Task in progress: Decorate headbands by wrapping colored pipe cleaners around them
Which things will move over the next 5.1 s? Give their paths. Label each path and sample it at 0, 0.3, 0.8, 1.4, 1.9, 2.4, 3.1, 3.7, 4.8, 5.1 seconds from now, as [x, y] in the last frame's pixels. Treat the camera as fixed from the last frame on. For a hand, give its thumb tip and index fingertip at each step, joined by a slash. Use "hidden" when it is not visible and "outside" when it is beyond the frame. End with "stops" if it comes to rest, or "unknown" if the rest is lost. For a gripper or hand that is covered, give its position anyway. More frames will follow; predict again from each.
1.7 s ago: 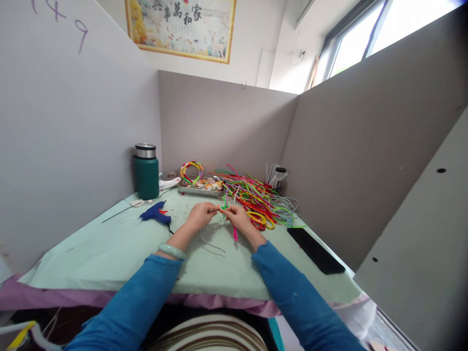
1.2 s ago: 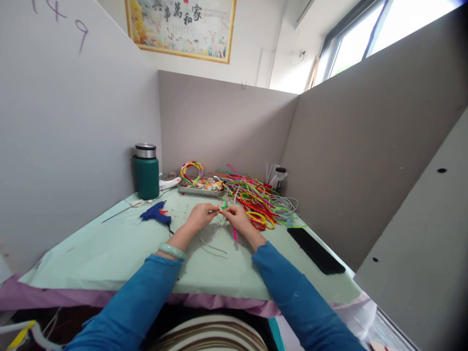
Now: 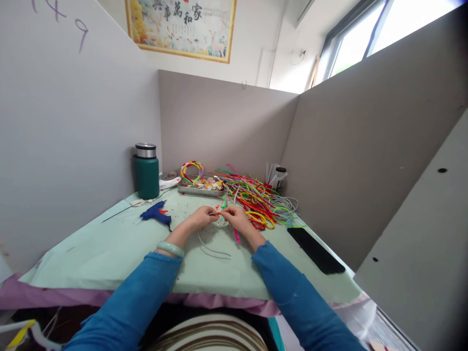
grey headband with pink and orange wrapping: [214, 215] [215, 216] [215, 216] [215, 216] [215, 216] [216, 224] stops
purple pipe cleaner: [226, 198] [226, 198] [226, 198] [226, 198] [226, 198] [226, 198] [220, 202] [211, 196] [211, 173] [219, 181]
green pipe cleaner: [224, 205] [224, 205] [224, 205] [224, 205] [224, 205] [224, 205] [222, 202] [219, 199] [193, 180] [184, 196]
left hand: [220, 217]/[216, 220] [217, 217]/[216, 218] [214, 218]/[218, 215] [217, 217]/[217, 217] [219, 216]/[216, 220] [218, 223]/[217, 226] [220, 210]/[219, 215] [211, 200]/[209, 203] [209, 193]/[209, 196] [214, 197]/[212, 200]
right hand: [222, 213]/[222, 217] [221, 214]/[222, 218] [221, 215]/[222, 219] [221, 215]/[222, 219] [223, 214]/[223, 219] [230, 209]/[230, 210] [222, 207]/[223, 214] [227, 209]/[224, 208] [240, 200]/[238, 203] [221, 206]/[218, 215]

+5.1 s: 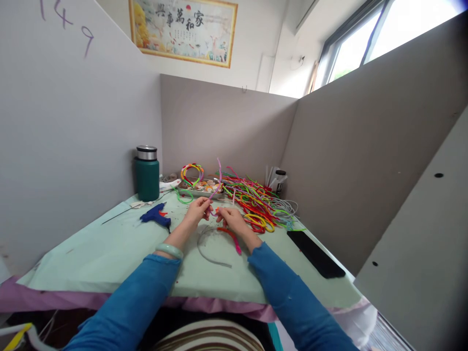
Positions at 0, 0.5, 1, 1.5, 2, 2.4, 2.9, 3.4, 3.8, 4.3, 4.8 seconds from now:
purple pipe cleaner: [219, 183] [214, 183] [209, 187] [201, 190] [200, 199] [203, 203] [203, 202] [205, 201] [204, 202] [202, 206] [210, 191]
left hand: [213, 200]/[212, 203] [213, 202]/[212, 204] [211, 202]/[210, 204] [207, 198]/[204, 200] [203, 195]/[200, 197] [200, 194]/[197, 197] [197, 196]/[193, 199] [196, 195]/[192, 196] [191, 193]/[188, 195] [191, 193]/[190, 194] [215, 204]/[213, 205]
right hand: [221, 209]/[218, 218] [217, 216]/[216, 220] [218, 219]/[216, 220] [219, 219]/[217, 220] [226, 216]/[224, 217] [231, 216]/[227, 216] [234, 214]/[232, 213] [235, 214]/[233, 214] [236, 214]/[235, 213] [234, 214]/[232, 215] [227, 216]/[223, 216]

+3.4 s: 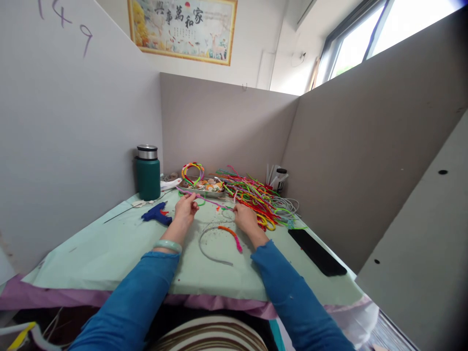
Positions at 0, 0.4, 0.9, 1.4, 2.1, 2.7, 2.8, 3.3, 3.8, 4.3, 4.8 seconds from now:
purple pipe cleaner: [205, 200] [205, 201] [202, 204] [210, 189] [207, 187] [211, 192] [208, 192] [204, 193] [206, 195] [208, 196] [201, 196]
left hand: [197, 194]/[193, 194] [192, 191]/[189, 193] [192, 191]/[191, 192] [216, 202]/[214, 203] [216, 202]/[215, 203] [218, 205]/[215, 207] [220, 208]/[217, 210] [218, 208]/[217, 209] [220, 209]/[216, 211] [222, 212]/[217, 214] [214, 209]/[212, 211]
right hand: [236, 213]/[234, 212] [237, 212]/[235, 211] [235, 212]/[233, 213] [228, 214]/[224, 215] [219, 212]/[220, 219] [218, 214]/[220, 221] [218, 214]/[219, 222] [219, 214]/[222, 216] [219, 213]/[219, 213] [221, 214]/[220, 216] [221, 224]/[225, 225]

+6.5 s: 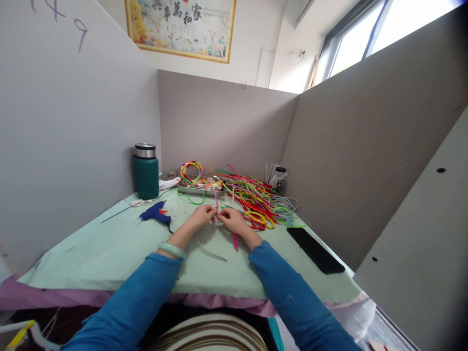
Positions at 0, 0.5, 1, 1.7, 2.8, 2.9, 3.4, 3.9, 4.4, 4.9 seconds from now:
purple pipe cleaner: [216, 199] [223, 200] [221, 197] [224, 198] [225, 202] [225, 203] [224, 200] [222, 204] [218, 216] [218, 217]
left hand: [217, 213]/[216, 218] [218, 218]/[216, 218] [220, 218]/[218, 219] [222, 217]/[221, 221] [221, 216]/[222, 217] [222, 215]/[223, 216] [223, 216]/[224, 209] [219, 212]/[219, 213] [218, 214]/[218, 217] [219, 216]/[219, 219]

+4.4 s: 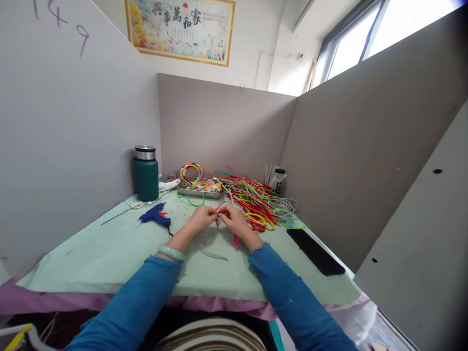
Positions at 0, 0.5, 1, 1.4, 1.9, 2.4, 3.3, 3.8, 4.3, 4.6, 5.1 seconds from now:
grey headband with pink and orange wrapping: [214, 214] [214, 215] [214, 210] [211, 203] [206, 200] [203, 201] [181, 190] [179, 188] [186, 189] [206, 200] [211, 203]
purple pipe cleaner: [218, 217] [217, 219] [217, 218] [215, 210] [214, 208] [213, 212] [205, 196] [207, 195] [213, 196] [228, 208] [247, 216]
left hand: [218, 216]/[218, 219] [219, 218]/[219, 220] [219, 210]/[217, 216] [213, 200]/[213, 205] [207, 198]/[207, 204] [201, 201]/[204, 206] [180, 191]/[183, 195] [179, 189]/[183, 193] [187, 190]/[189, 195] [209, 198]/[209, 204] [214, 200]/[211, 208]
right hand: [220, 215]/[219, 215] [220, 213]/[220, 216] [224, 209]/[225, 215] [221, 213]/[217, 214] [221, 211]/[219, 208] [220, 214]/[216, 210] [228, 209]/[228, 220] [240, 206]/[240, 211] [237, 205]/[239, 202] [221, 210]/[218, 206] [222, 209]/[216, 210]

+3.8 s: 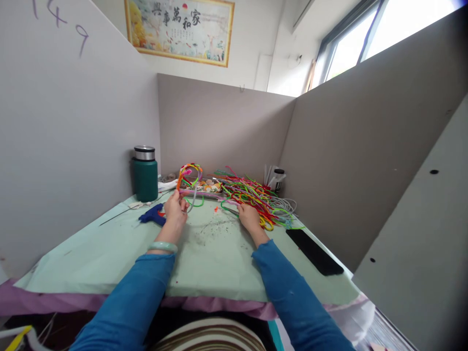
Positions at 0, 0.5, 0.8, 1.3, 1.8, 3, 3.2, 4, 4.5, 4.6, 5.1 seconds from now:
grey headband with pink and orange wrapping: [178, 188] [185, 189] [205, 200] [211, 203] [211, 206] [214, 209] [213, 209] [215, 214] [214, 220] stops
purple pipe cleaner: [207, 195] [212, 196] [228, 208] [246, 216] [246, 219] [206, 228] [226, 235] [233, 261] [240, 264] stops
left hand: [178, 189]/[182, 193] [186, 190]/[188, 195] [209, 198]/[209, 204] [213, 200]/[211, 208] [215, 203]/[211, 210] [215, 212]/[211, 213] [214, 211]/[211, 213] [223, 214]/[214, 218] stops
right hand: [239, 206]/[239, 211] [236, 205]/[239, 202] [220, 210]/[218, 206] [221, 209]/[216, 210] [224, 208]/[217, 206] [214, 216]/[209, 212] [217, 214]/[210, 210] [222, 207]/[220, 215] [217, 218]/[220, 222] [218, 219]/[220, 223] [219, 216]/[220, 219]

